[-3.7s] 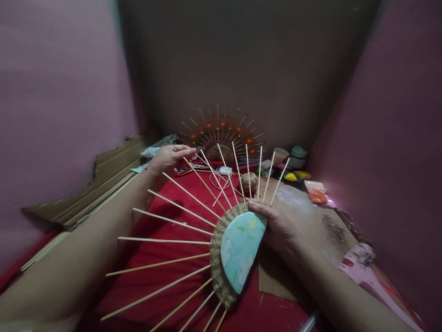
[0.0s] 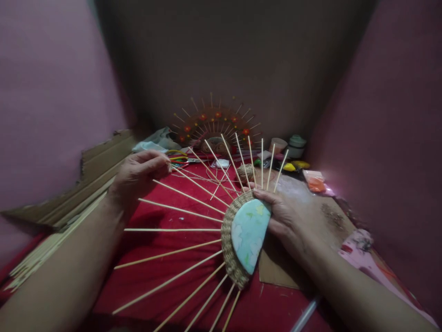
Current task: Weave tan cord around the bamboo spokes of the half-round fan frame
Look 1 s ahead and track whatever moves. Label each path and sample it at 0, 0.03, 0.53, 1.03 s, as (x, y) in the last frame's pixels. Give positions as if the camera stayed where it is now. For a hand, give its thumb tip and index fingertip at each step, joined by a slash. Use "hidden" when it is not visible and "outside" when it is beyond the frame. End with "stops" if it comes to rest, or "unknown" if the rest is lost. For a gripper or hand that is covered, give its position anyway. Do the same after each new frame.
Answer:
half-round fan frame with bamboo spokes: (232, 230) (232, 230) (235, 222) (235, 219)
tan cord: (202, 180) (202, 180) (210, 200) hidden
left hand: (167, 161)/(167, 162) (167, 162)/(166, 162) (185, 202)/(178, 205) unknown
right hand: (252, 194)/(250, 184) (252, 194)/(251, 184) (261, 187)/(259, 176) (263, 185)/(261, 174)

